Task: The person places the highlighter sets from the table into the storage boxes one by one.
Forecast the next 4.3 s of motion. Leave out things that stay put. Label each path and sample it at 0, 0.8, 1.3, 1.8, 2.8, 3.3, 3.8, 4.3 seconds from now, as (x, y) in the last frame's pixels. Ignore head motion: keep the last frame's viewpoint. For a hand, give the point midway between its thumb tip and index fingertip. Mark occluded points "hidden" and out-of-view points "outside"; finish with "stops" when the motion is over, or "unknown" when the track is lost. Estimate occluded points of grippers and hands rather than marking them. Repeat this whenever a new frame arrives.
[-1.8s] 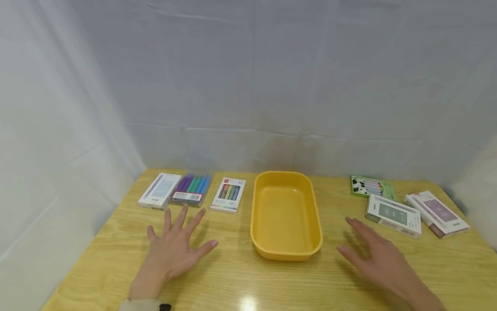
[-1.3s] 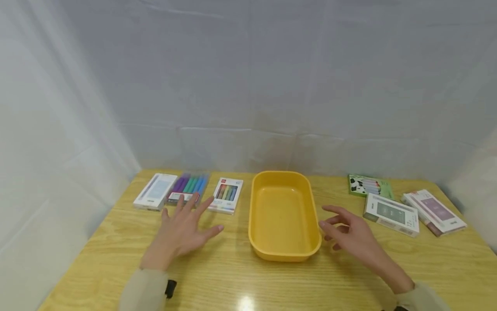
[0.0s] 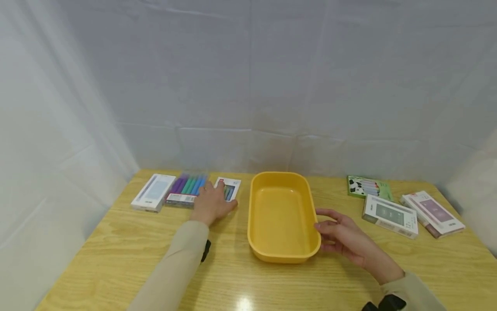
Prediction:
white box of multicolored highlighters with red logo: (225, 195) (227, 200) (227, 200) (223, 189) (244, 192) (261, 196) (277, 204) (286, 217)
left hand: (224, 189) (225, 193) (226, 195) (221, 187) (242, 190) (257, 195) (274, 202) (283, 215)

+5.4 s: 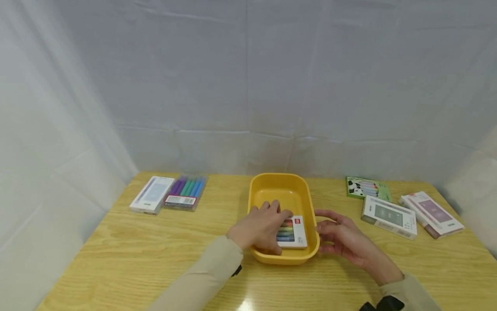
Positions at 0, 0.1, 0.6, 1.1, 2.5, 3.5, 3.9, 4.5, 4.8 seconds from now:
left hand: (281, 230) (281, 232) (284, 231) (280, 210) (230, 188) (204, 186) (200, 186) stops

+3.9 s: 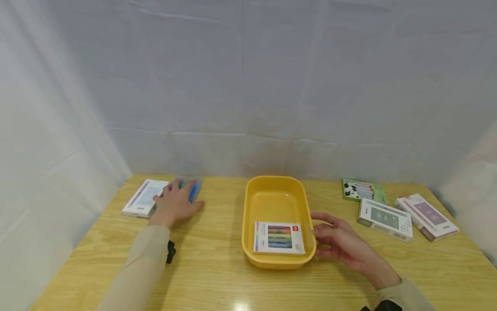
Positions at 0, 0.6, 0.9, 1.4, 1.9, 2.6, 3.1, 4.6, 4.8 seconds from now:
clear pack of purple, green and blue highlighters: (183, 194) (186, 197) (188, 197) (188, 199) (188, 200) (189, 199) (192, 192) (211, 175) (217, 172)
left hand: (195, 189) (196, 192) (196, 192) (197, 195) (197, 195) (198, 192) (199, 187) (217, 174) (222, 173)

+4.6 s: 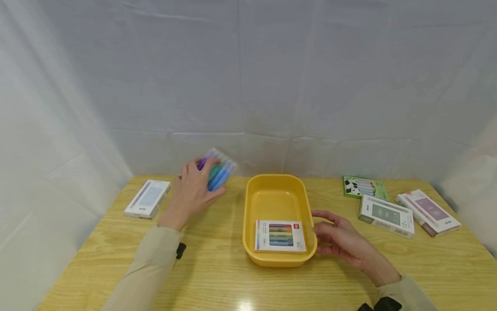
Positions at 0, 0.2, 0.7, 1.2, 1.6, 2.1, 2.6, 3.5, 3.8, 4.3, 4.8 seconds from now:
clear pack of purple, green and blue highlighters: (211, 175) (217, 172) (236, 173) (251, 177) (261, 180) (272, 186) (277, 192) (277, 202) (277, 204) (278, 208) (276, 209)
left hand: (218, 174) (222, 173) (238, 175) (253, 181) (262, 187) (272, 195) (278, 202) (283, 208) (282, 209) (282, 211) (273, 202)

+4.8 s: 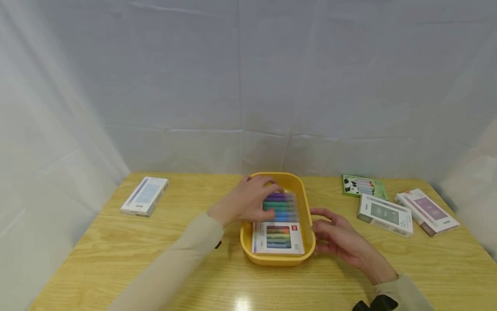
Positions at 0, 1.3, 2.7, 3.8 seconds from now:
left hand: (271, 200) (221, 186) (186, 184) (164, 182)

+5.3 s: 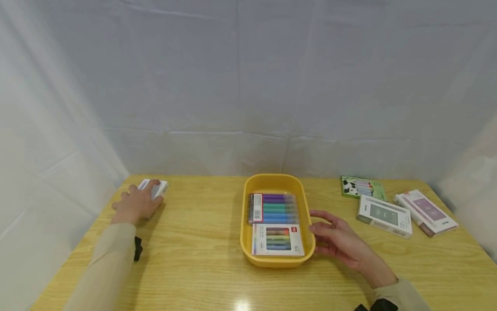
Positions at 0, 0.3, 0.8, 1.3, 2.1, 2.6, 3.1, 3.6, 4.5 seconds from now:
white highlighter box with pale blue panel: (146, 197) (146, 197) (147, 197) (149, 197) (156, 185) (166, 182) (179, 184) (201, 184) (234, 189)
left hand: (158, 188) (158, 188) (158, 190) (158, 190) (165, 181) (175, 181) (187, 185) (209, 186) (240, 194)

